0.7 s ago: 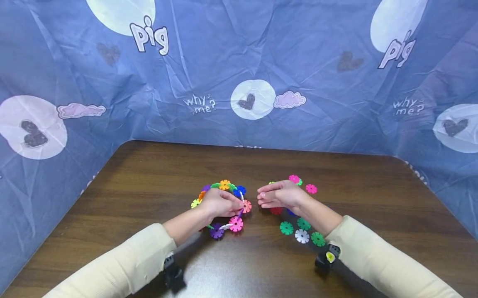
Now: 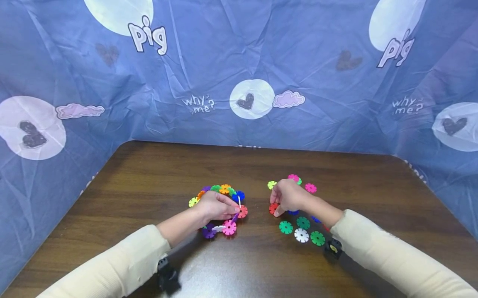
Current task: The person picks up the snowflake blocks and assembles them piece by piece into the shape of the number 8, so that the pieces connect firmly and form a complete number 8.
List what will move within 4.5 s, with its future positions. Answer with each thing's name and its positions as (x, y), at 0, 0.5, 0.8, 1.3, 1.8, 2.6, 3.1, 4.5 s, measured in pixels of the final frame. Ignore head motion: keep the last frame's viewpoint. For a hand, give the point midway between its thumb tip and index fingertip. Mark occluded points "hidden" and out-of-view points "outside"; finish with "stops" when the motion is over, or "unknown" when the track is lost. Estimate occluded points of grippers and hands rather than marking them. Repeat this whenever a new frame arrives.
red snowflake block: (274, 209) (255, 211) (249, 211) (244, 210) (246, 205) (245, 208) (243, 205) (247, 204)
yellow snowflake block: (272, 185) hidden hidden hidden hidden (273, 186) (266, 189) (250, 195)
right hand: (269, 207) (252, 205) (246, 205) (243, 205) (248, 197) (270, 185) (263, 188) (247, 190)

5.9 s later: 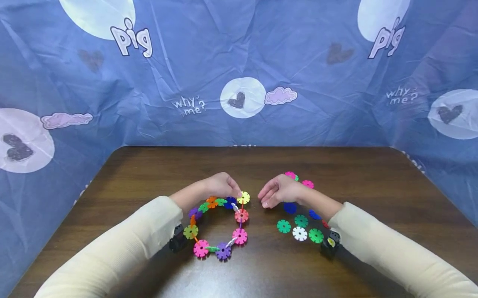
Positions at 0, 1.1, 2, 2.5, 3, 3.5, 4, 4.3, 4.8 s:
multicolored snowflake block ring: (217, 228) (216, 227) (217, 227) (216, 229) (213, 230) (212, 230) (226, 239) (225, 237) (225, 234)
dark green snowflake block: (284, 226) (278, 225) (256, 191) (252, 190) (249, 194) (245, 192) (246, 193) (245, 190) (246, 188)
right hand: (258, 200) (274, 221) (253, 189) (250, 186) (249, 190) (246, 191) (245, 189) (269, 187) (281, 192)

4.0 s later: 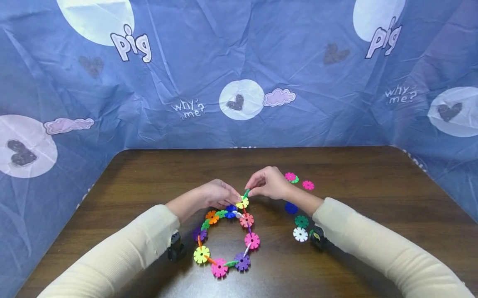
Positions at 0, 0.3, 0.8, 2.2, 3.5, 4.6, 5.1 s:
dark green snowflake block: hidden (287, 196) (285, 195) (251, 186) (243, 187) stops
left hand: (239, 198) (239, 196) (238, 194) (239, 195) (235, 183) (241, 182) (241, 183)
right hand: (245, 190) (269, 188) (281, 192) (248, 181) (244, 179) (282, 201) (282, 203)

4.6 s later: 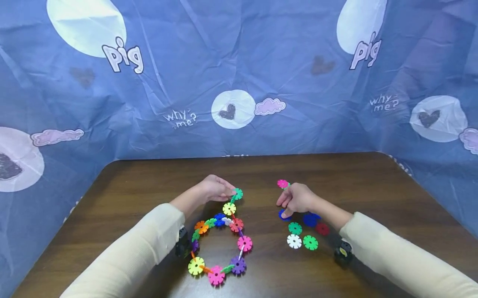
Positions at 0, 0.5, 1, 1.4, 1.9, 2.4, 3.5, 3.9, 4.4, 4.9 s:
multicolored snowflake block ring: (220, 248) (220, 249) (220, 249) (220, 248) (219, 253) (220, 251) (226, 249) (227, 256) stops
yellow snowflake block: (229, 209) (230, 209) (229, 208) (230, 208) (231, 211) (230, 209) (221, 209) (217, 215) stops
dark green snowflake block: (233, 200) (233, 200) (234, 200) (234, 199) (235, 203) (234, 200) (221, 201) (216, 207) stops
dark green snowflake block: (238, 194) (238, 194) (238, 194) (239, 193) (240, 196) (238, 193) (222, 194) (216, 200) stops
blue snowflake block: (285, 214) (279, 213) (263, 201) (249, 190) (245, 190) (247, 191) (226, 188) (221, 193) stops
dark green snowflake block: (295, 228) (295, 228) (295, 228) (295, 228) (295, 228) (295, 228) (295, 228) (295, 228) (292, 226) (268, 200)
left hand: (234, 190) (234, 190) (235, 190) (236, 189) (237, 191) (235, 190) (220, 191) (215, 195) stops
right hand: (275, 208) (275, 209) (260, 197) (248, 188) (245, 188) (246, 189) (249, 184) (275, 210) (286, 222) (265, 197)

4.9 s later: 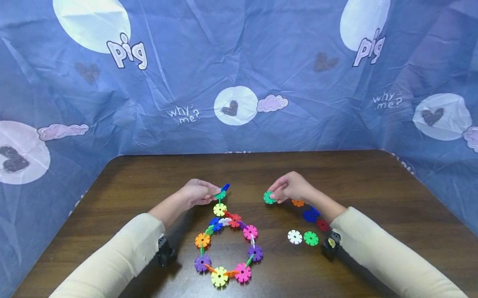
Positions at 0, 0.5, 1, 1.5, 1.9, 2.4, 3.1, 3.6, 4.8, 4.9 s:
dark green snowflake block: (270, 197) (241, 184) (237, 183) (235, 181) (233, 183) (233, 183) (229, 184) stops
white snowflake block: (295, 237) hidden hidden hidden hidden hidden (294, 237) (292, 233) (241, 186) (239, 185)
left hand: (219, 189) (221, 187) (222, 188) (221, 186) (224, 180) (231, 178) (227, 180) stops
right hand: (267, 194) (239, 180) (235, 178) (233, 176) (234, 177) (240, 179) (284, 227) (287, 228) (239, 183) (238, 182)

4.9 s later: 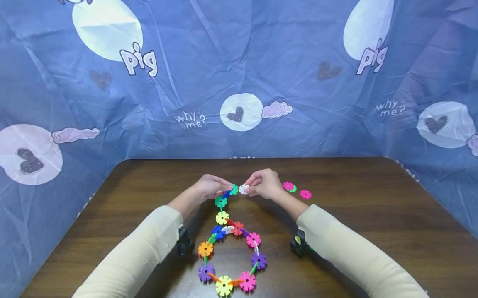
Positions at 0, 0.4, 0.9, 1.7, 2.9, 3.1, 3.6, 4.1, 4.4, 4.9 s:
multicolored snowflake block ring: (232, 257) (232, 258) (232, 259) (235, 264) (236, 264) (236, 264) (236, 264) (236, 266) stops
red snowflake block: (230, 223) (230, 223) (230, 223) (230, 229) (230, 229) (230, 229) (230, 230) (231, 232) stops
yellow snowflake block: (222, 218) (222, 218) (221, 217) (221, 224) (221, 225) (220, 226) (221, 227) (222, 228) stops
dark green snowflake block: (221, 209) (221, 210) (220, 209) (220, 216) (218, 217) (218, 217) (219, 218) (220, 220) stops
dark green snowflake block: (221, 201) (220, 201) (219, 200) (219, 208) (217, 208) (217, 209) (217, 210) (219, 212) stops
blue snowflake block: (227, 194) (226, 194) (225, 193) (224, 200) (222, 201) (222, 201) (222, 202) (224, 203) stops
dark green snowflake block: (234, 190) (233, 190) (231, 189) (230, 195) (228, 197) (228, 197) (228, 198) (230, 199) stops
white snowflake block: (243, 190) (242, 187) (239, 186) (236, 190) (234, 192) (234, 192) (234, 193) (236, 195) stops
bright green snowflake block: (314, 244) (314, 244) (314, 244) (314, 244) (312, 244) (307, 239) (280, 216) (257, 199) (251, 193) (248, 195)
right hand: (243, 187) (241, 186) (238, 186) (239, 190) (306, 239) (302, 234) (277, 212) (255, 195) (249, 189) (247, 190)

